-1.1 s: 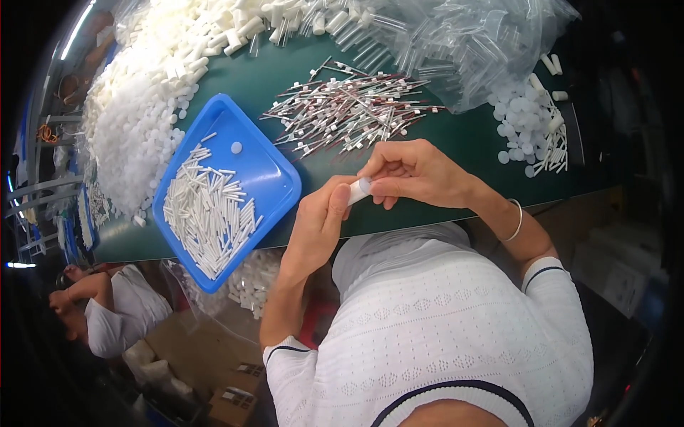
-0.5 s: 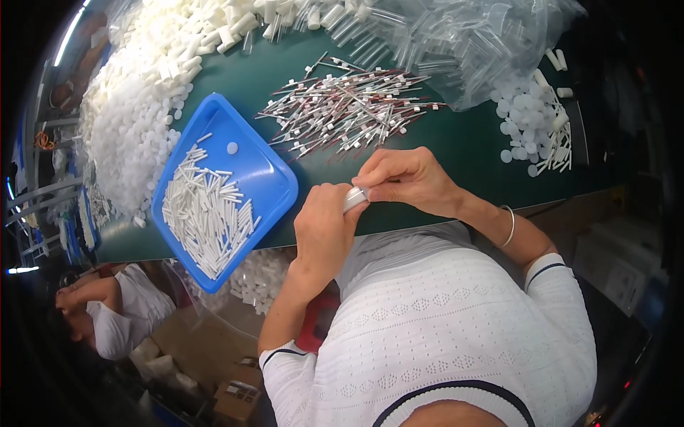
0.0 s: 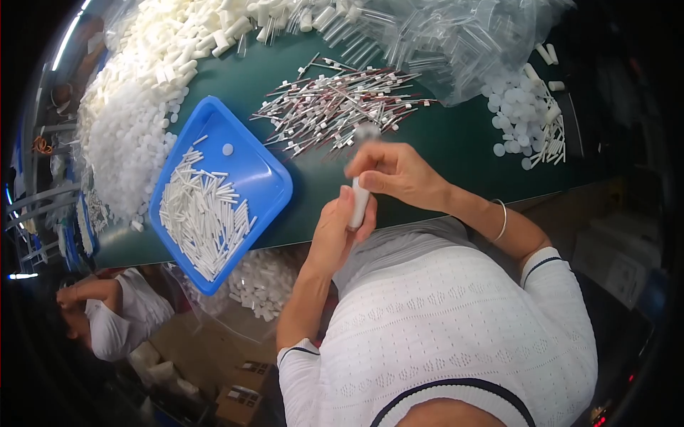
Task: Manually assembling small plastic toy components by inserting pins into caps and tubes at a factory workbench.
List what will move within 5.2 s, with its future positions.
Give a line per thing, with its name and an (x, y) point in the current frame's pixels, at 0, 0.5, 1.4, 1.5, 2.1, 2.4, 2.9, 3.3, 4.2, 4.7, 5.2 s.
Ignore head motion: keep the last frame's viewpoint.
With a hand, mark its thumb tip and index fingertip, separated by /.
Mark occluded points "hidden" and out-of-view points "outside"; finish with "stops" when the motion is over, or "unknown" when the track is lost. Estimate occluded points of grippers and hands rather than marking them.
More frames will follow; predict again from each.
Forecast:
round translucent cap: (228, 149) (228, 149) (228, 149) (228, 149) (228, 153) (294, 173) (314, 183) (326, 190) (320, 199) (347, 189) (355, 135)
thin red and white pin: hidden hidden (336, 191) (339, 194) (352, 180) (340, 180) (349, 192) (339, 189) (324, 196) (353, 192) (334, 150)
left hand: (340, 183)/(372, 217) (342, 197)/(379, 210) (317, 198)/(297, 169) (322, 193)/(307, 168) (231, 153)/(224, 146) (282, 179)/(285, 156) (300, 191)/(304, 167) (321, 199)/(319, 175) (323, 212)/(315, 188) (255, 170)/(254, 154) (265, 153)/(263, 146)
right hand: (358, 192)/(348, 172) (372, 230)/(360, 190) (332, 168)/(330, 181) (331, 173)/(326, 188) (354, 183)/(356, 181) (353, 182)/(356, 183) (358, 195)/(363, 192) (348, 194)/(352, 190) (324, 197)/(332, 202) (338, 170)/(332, 182) (358, 146)/(341, 122)

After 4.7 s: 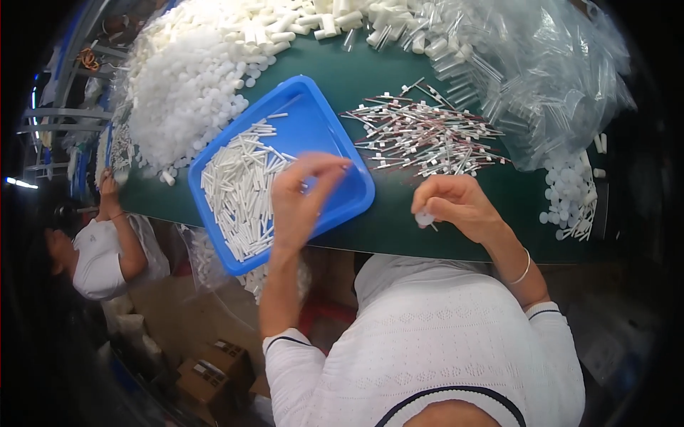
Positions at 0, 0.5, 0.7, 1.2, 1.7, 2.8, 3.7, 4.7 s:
round translucent cap: (424, 218) (461, 177) (462, 170) (463, 179) (441, 177) (466, 176) (456, 176) (505, 179)
thin red and white pin: (432, 223) (431, 181) (428, 174) (427, 180) (426, 182) hidden hidden hidden
thin white sleeve stick: hidden hidden (397, 184) (398, 187) (421, 183) (434, 174) (424, 187) hidden
thick white cylinder: hidden hidden hidden hidden hidden (421, 184) (416, 183) (468, 172)
clear plastic tube: (349, 39) (349, 39) (349, 39) (349, 39) (349, 39) (349, 39) (349, 39) (370, 71)
left hand: (334, 171)/(338, 155) (350, 158)/(349, 150) (394, 194)/(395, 178) (395, 196)/(394, 185) (412, 189)/(416, 179) (411, 195)/(409, 178) (398, 196)/(402, 173) (368, 89)/(356, 77)
right hand: (424, 199)/(413, 207) (454, 185)/(444, 158) (454, 178)/(441, 149) (453, 188)/(444, 162) (429, 190)/(426, 179) (463, 171)/(446, 166) (453, 172)/(436, 166) (479, 180)/(472, 164)

